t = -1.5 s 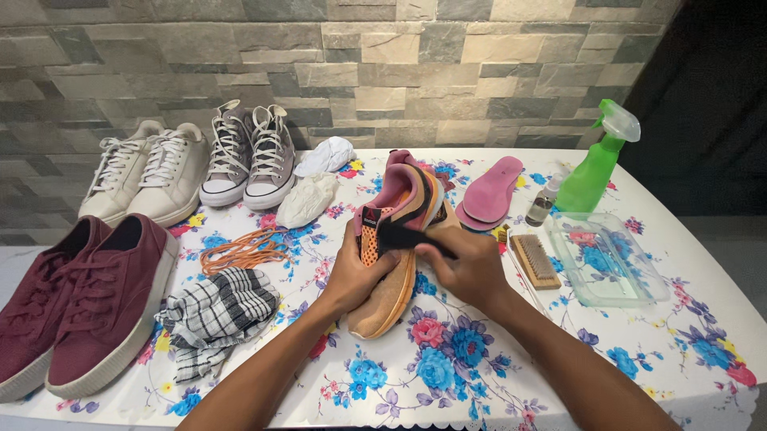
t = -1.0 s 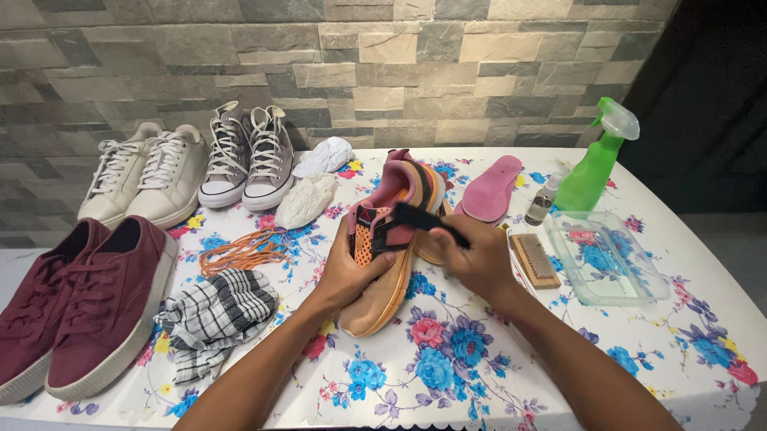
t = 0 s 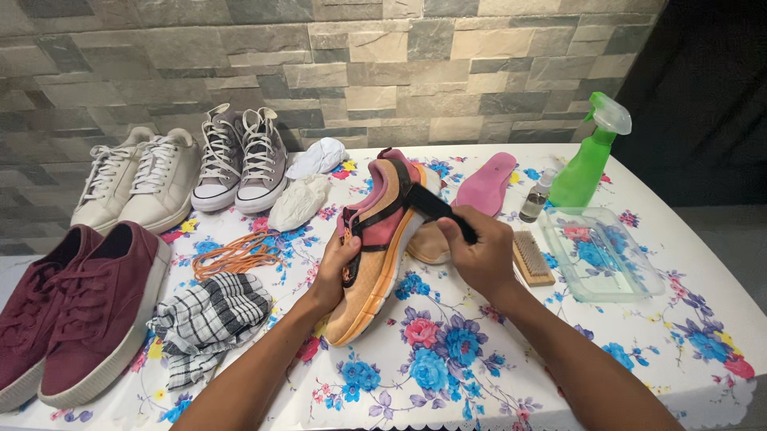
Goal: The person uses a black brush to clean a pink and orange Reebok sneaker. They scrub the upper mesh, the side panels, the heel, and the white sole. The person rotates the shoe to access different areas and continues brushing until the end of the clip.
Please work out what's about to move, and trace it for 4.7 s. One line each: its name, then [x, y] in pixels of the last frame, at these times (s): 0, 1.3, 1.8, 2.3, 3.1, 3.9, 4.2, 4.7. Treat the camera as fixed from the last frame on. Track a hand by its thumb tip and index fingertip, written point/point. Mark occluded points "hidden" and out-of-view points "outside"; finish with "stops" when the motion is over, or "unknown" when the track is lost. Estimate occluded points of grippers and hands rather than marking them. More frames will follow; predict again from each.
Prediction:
pink and orange Reebok sneaker: [378, 245] [369, 241] [378, 245] [374, 268] [369, 270] [367, 268] [373, 264] [366, 269]
black brush: [436, 208] [416, 235] [420, 231] [439, 230] [401, 257] [425, 233] [428, 250] [455, 244]
left hand: [365, 242]/[371, 207] [358, 234]/[367, 220] [374, 239]/[358, 209] [385, 269]/[373, 214] [372, 259]/[391, 238] [375, 254]/[394, 237] [372, 249]/[392, 233] [367, 254]/[389, 242]
right hand: [439, 221]/[447, 219] [418, 241]/[421, 238] [426, 240]/[430, 232] [444, 234]/[448, 232] [410, 260]/[418, 251] [427, 236]/[443, 233] [436, 250]/[441, 243] [463, 247]/[468, 234]

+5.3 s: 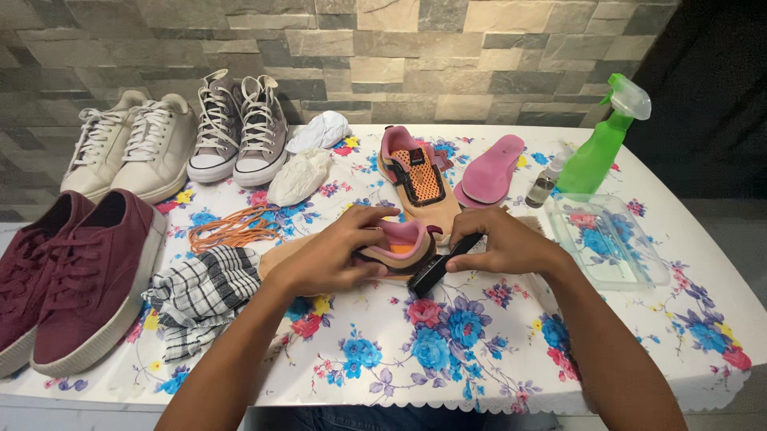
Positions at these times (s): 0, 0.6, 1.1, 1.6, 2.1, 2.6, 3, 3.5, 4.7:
pink and orange Reebok sneaker: [362, 251] [366, 247] [367, 253] [368, 230] [373, 223] [364, 213] stops
black brush: [439, 267] [445, 233] [456, 248] [457, 249] [418, 246] [427, 231] [421, 235] [414, 247] [431, 233]
left hand: [386, 270]/[390, 256] [384, 252]/[388, 243] [391, 277]/[394, 262] [414, 255]/[410, 250] [379, 248]/[387, 249] [374, 227]/[390, 215] [378, 229]/[395, 218] [382, 237]/[403, 223] [376, 230]/[392, 223]
right hand: [447, 267]/[446, 254] [453, 236]/[457, 223] [461, 253]/[465, 234] [462, 251]/[466, 237] [428, 249]/[433, 235] [435, 231]/[445, 221] [434, 236]/[444, 226] [423, 244]/[433, 234] [440, 232]/[453, 222]

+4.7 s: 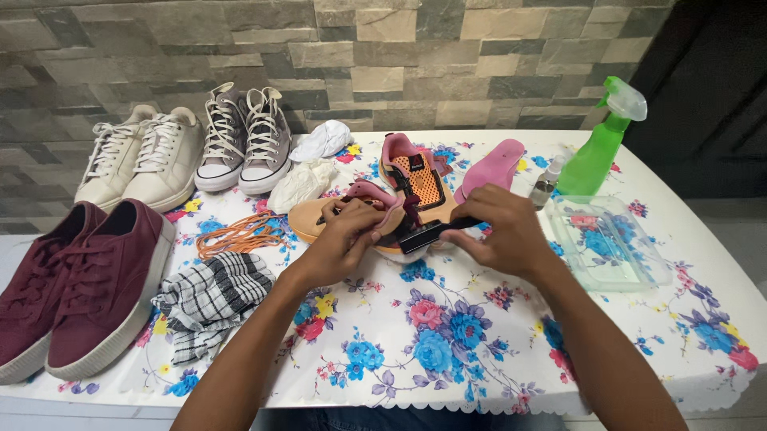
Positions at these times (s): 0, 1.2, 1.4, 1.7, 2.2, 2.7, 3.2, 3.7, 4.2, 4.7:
black brush: [431, 233] [408, 257] [418, 251] [415, 249] [412, 257] [416, 268] [407, 261] [416, 234] [410, 234] [410, 247]
left hand: [378, 232]/[394, 225] [385, 248]/[383, 240] [386, 255]/[383, 250] [386, 267]/[381, 261] [369, 272]/[377, 263] [363, 269]/[379, 263] [365, 265]/[384, 263] [364, 267]/[383, 264] [368, 268]/[386, 265] [367, 271]/[379, 263]
right hand: [440, 232]/[453, 222] [413, 258]/[417, 248] [426, 251]/[430, 241] [423, 247]/[426, 239] [419, 255]/[423, 245] [422, 264]/[431, 253] [420, 256]/[430, 249] [423, 234]/[433, 230] [418, 233]/[427, 230] [419, 245]/[425, 237]

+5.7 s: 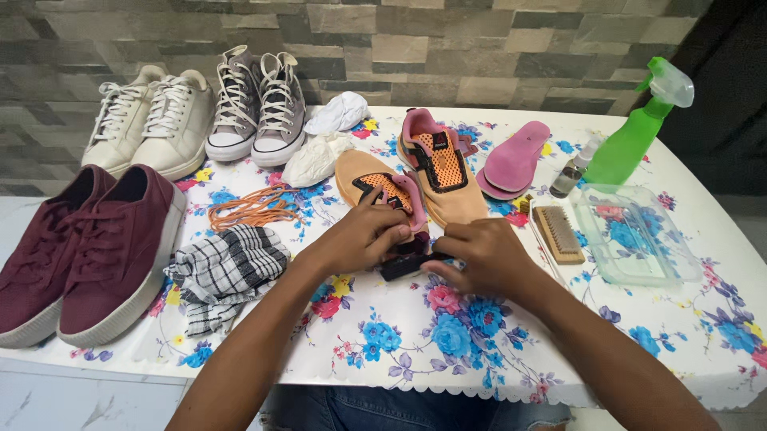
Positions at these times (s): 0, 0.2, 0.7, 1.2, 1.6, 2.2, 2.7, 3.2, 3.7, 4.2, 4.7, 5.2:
pink and orange Reebok sneaker: [381, 204] [378, 197] [387, 207] [396, 214] [392, 213] [389, 216] [393, 215] [384, 209] [439, 169] [440, 191] stops
black brush: [410, 263] [439, 245] [424, 250] [396, 262] [395, 280] [400, 249] [402, 257] [395, 254] [425, 230] [446, 225] [440, 225] [405, 258]
left hand: [413, 229]/[408, 241] [396, 209]/[396, 226] [396, 242]/[393, 238] [380, 242]/[376, 259] [373, 233]/[366, 258] [378, 220]/[362, 253] [383, 221]/[367, 253] [373, 221]/[373, 229] [394, 220]/[403, 222] [392, 231]/[391, 238] [383, 225]/[379, 237] [403, 216]/[392, 240]
right hand: [425, 266]/[440, 256] [453, 246]/[469, 240] [435, 252]/[439, 244] [409, 260]/[416, 255] [406, 277]/[413, 268] [412, 253]/[421, 248] [416, 255]/[425, 251] [407, 252]/[415, 247] [436, 231]/[446, 221] [460, 225]/[471, 220] [454, 230]/[464, 224] [417, 262]/[435, 252]

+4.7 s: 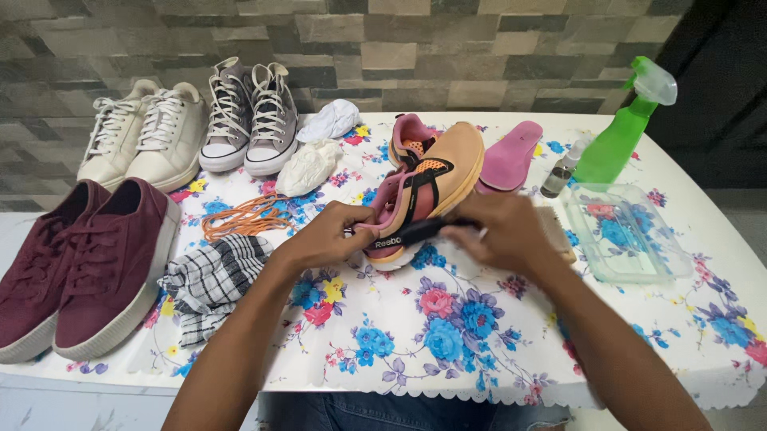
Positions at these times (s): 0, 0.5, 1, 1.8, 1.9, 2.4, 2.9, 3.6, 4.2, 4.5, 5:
pink and orange Reebok sneaker: [425, 194] [428, 196] [430, 194] [419, 209] stops
black brush: [429, 229] [395, 262] [413, 246] [419, 227] [432, 210] [423, 219] [405, 242] [412, 233] [414, 238] [404, 245] [403, 247]
left hand: [373, 231]/[369, 242] [392, 221]/[382, 245] [395, 233]/[396, 239] [377, 227]/[376, 241] [375, 227]/[374, 240] [370, 248]/[378, 240] [372, 253]/[384, 235] [367, 248]/[386, 222] [365, 249]/[386, 225] [364, 249]/[384, 227] [377, 250]/[384, 230]
right hand: [442, 233]/[453, 227] [407, 265]/[425, 255] [424, 251]/[435, 239] [425, 232]/[439, 224] [440, 214]/[455, 210] [430, 228]/[446, 220] [416, 248]/[430, 237] [427, 241]/[445, 236] [426, 241]/[447, 237] [416, 253]/[435, 249] [416, 251]/[435, 246]

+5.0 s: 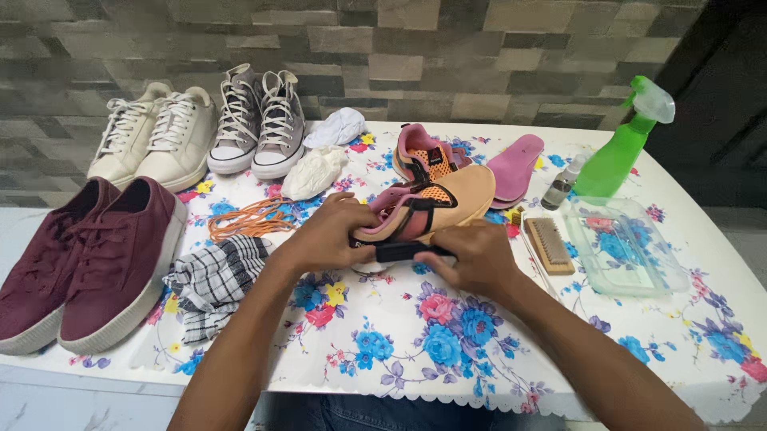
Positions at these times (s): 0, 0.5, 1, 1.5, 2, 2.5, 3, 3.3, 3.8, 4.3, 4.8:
black brush: [405, 251] [405, 250] [430, 213] [430, 240] [432, 227] [403, 234] [426, 216] [407, 239] [432, 214] [422, 224] [410, 238]
left hand: [380, 254]/[387, 234] [373, 249]/[368, 231] [372, 245]/[373, 218] [373, 243]/[382, 214] [383, 251]/[377, 218] [386, 250]/[373, 227] [385, 246]/[370, 226] [380, 244]/[368, 227] [379, 242]/[366, 222] stops
right hand: [418, 255]/[437, 251] [413, 255]/[433, 248] [441, 226]/[460, 226] [438, 241]/[451, 240] [441, 234]/[456, 228] [414, 242]/[435, 237] [436, 229]/[458, 224] [416, 244]/[435, 238] [443, 223]/[463, 218] [431, 233]/[449, 232] [424, 247]/[443, 238]

